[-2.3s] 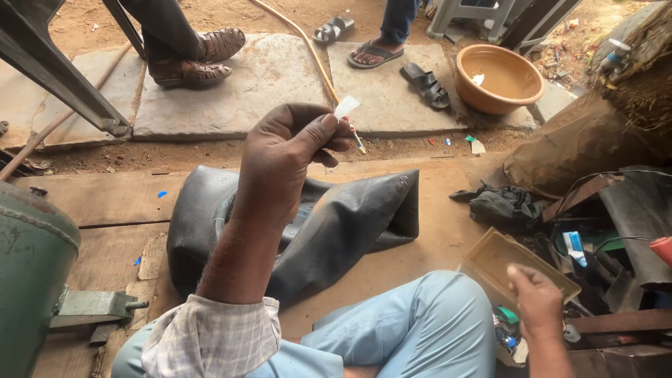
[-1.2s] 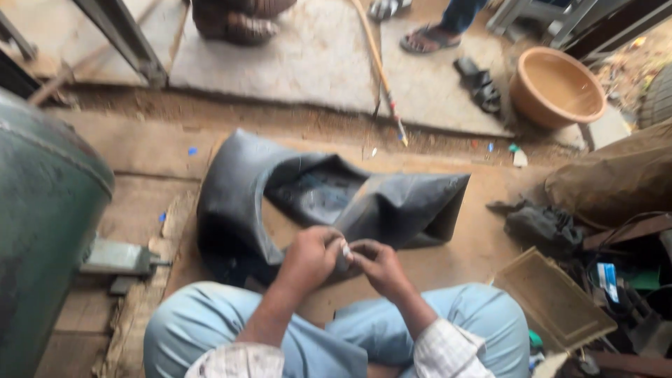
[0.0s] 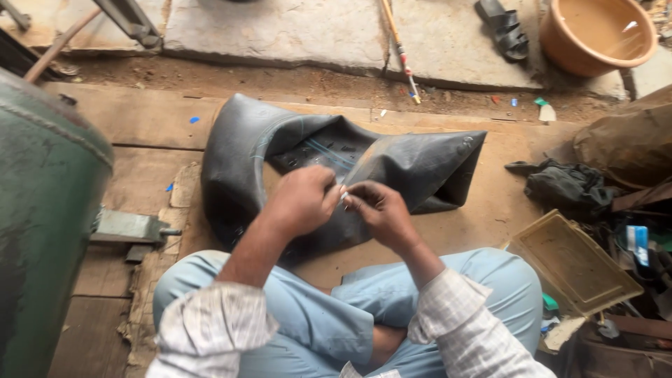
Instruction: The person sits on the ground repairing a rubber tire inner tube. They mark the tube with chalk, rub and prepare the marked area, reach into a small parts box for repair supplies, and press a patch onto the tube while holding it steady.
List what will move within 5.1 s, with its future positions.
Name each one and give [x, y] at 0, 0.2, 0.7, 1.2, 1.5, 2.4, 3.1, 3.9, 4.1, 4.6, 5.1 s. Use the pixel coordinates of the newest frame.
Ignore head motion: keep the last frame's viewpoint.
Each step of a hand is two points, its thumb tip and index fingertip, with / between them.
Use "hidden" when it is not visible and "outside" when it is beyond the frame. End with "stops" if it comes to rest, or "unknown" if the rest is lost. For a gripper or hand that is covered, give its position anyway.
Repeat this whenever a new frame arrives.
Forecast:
black rubber inner tube: [336, 168] [336, 168] [336, 168] [336, 168] [336, 168] [320, 175] [312, 173] stops
small white glue tube: [343, 194] [344, 191] [350, 216] [384, 201] [423, 192] [320, 197] [314, 202] [305, 205] stops
left hand: [340, 185]/[329, 189] [347, 187]/[329, 190] [342, 208]/[339, 224] [356, 205]/[353, 205] [396, 239]/[388, 228] [308, 225]/[298, 202] [311, 217]/[294, 187] [314, 216]/[298, 197] [314, 217]/[298, 195] stops
right hand: [347, 199]/[345, 193] [348, 198]/[348, 191] [361, 222]/[363, 216] [385, 211]/[385, 206] [424, 195]/[421, 192] [320, 200]/[317, 196] [319, 203]/[319, 196] [309, 204]/[309, 198] stops

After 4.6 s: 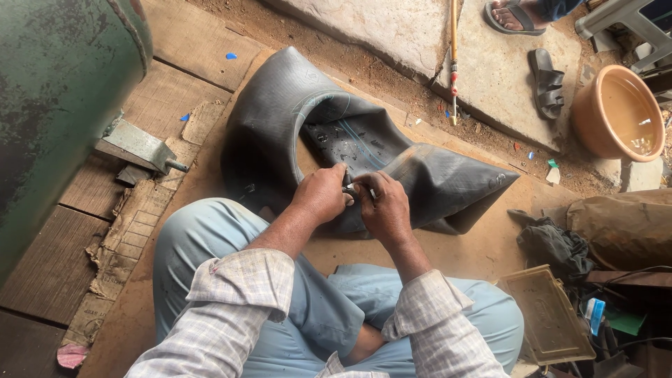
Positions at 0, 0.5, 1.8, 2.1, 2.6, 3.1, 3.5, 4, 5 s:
small white glue tube: [350, 188] [352, 188] [367, 180] [361, 183] [366, 180] [371, 182] [367, 184] [371, 185] [371, 213]
left hand: [352, 202]/[342, 174] [352, 201]/[343, 169] [352, 204]/[344, 174] [352, 205]/[345, 175] [353, 208]/[347, 175] [350, 205]/[347, 176] [350, 204]/[348, 178] [349, 207]/[347, 176] [329, 167]/[327, 177]
right hand: [356, 186]/[357, 182] [359, 186]/[360, 182] [369, 179]/[371, 174] [366, 184]/[367, 177] [369, 184]/[371, 177] [375, 185]/[377, 179] [371, 187]/[372, 182] [375, 188]/[376, 182] [375, 215]/[374, 209]

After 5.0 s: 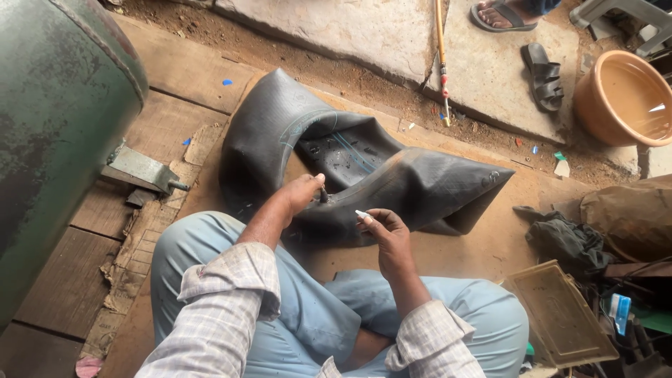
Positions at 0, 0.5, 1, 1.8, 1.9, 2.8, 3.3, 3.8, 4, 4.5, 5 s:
black rubber inner tube: [352, 170] [350, 168] [344, 165] [344, 166] [344, 165] [351, 159] [347, 164] [340, 163] stops
small white glue tube: [363, 215] [358, 216] [349, 198] [362, 213] [366, 213] [363, 186] [370, 184] [340, 209] [334, 207] [329, 206] [335, 204]
left hand: [322, 174]/[323, 185] [330, 182]/[322, 186] [336, 188]/[327, 191] [318, 189]/[321, 196] [310, 196]/[311, 202] [323, 201]/[326, 192] [332, 197]/[330, 198] [334, 196]/[326, 197] stops
right hand: [367, 217]/[366, 212] [362, 218]/[361, 213] [353, 202]/[354, 195] [366, 213]/[364, 208] [372, 215]/[369, 209] [367, 185]/[365, 182] [376, 187]/[376, 182] [344, 211]/[346, 205] [338, 212]/[339, 207] [333, 210]/[334, 207] [339, 209]/[340, 204]

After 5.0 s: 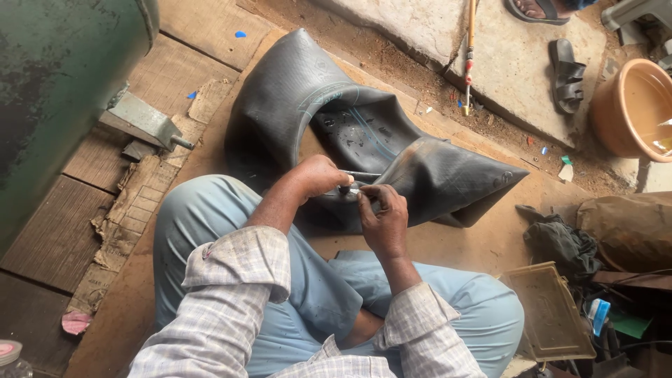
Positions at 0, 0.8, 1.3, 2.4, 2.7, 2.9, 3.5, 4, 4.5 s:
small white glue tube: [355, 191] [344, 216] [341, 219] [343, 220] [344, 222] [344, 222] [342, 222] [344, 221] [350, 220]
left hand: [349, 182]/[341, 181] [354, 180]/[343, 177] [349, 170]/[339, 181] [353, 176]/[341, 178] [353, 181]/[342, 178] [352, 179]/[339, 176] [345, 165]/[336, 182] [346, 168]/[334, 178] [351, 185]/[339, 177]
right hand: [358, 196]/[360, 192] [349, 219]/[348, 212] [346, 223]/[346, 216] [346, 223]/[347, 217] [347, 226]/[348, 218] [347, 226]/[347, 218] [346, 225]/[347, 219] [347, 225]/[348, 218] [355, 224]/[354, 218]

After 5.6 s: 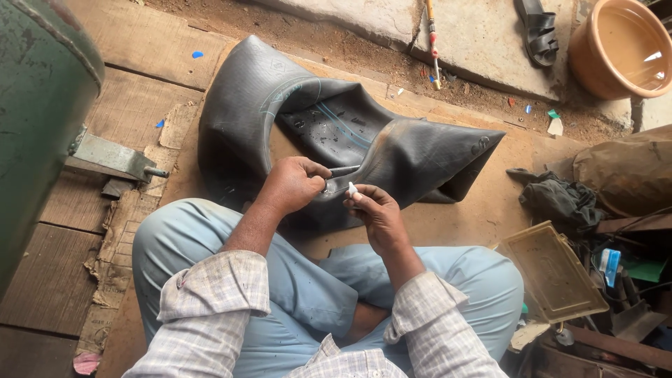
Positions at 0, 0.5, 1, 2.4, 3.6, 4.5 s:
black rubber inner tube: [336, 142] [343, 142] [383, 153] [368, 147] [328, 120] [312, 132]
small white glue tube: [352, 190] [337, 174] [336, 170] [342, 175] [328, 174] [327, 180]
left hand: [320, 181]/[327, 175] [341, 184]/[331, 182] [338, 176]/[328, 166] [343, 184]/[332, 168] [326, 179]/[322, 176] [326, 189]/[319, 186]
right hand: [357, 194]/[354, 189] [345, 184]/[341, 178] [593, 276]/[593, 268] [581, 363]/[577, 354] [383, 214]/[385, 210] [337, 169]/[337, 166]

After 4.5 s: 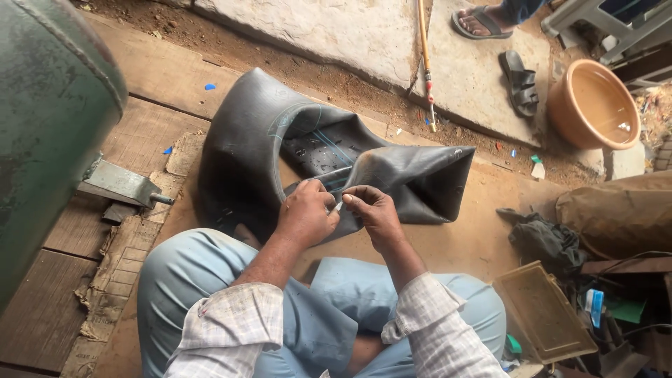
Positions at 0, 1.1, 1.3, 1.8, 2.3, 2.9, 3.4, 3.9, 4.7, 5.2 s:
black rubber inner tube: [326, 163] [321, 161] [318, 160] [327, 167] [329, 166] [334, 165] [342, 167] [341, 170] [342, 167] [339, 185]
small white glue tube: [337, 207] [340, 199] [387, 187] hidden hidden hidden hidden hidden hidden hidden
left hand: [337, 214]/[330, 211] [340, 197]/[338, 199] [317, 173]/[316, 165] [321, 184]/[315, 193] [306, 220]/[307, 210] [308, 212]/[315, 196] [318, 203]/[323, 190] [324, 189]/[329, 194] [322, 206]/[329, 229] [281, 167]/[286, 187]
right hand: [346, 197]/[346, 194] [352, 196]/[348, 191] [405, 192]/[402, 185] [529, 311]/[531, 302] [345, 201]/[342, 195] [349, 213]/[348, 211] [351, 206]/[342, 211] [363, 226]/[357, 230] [372, 193]/[361, 179] [326, 252]/[328, 234]

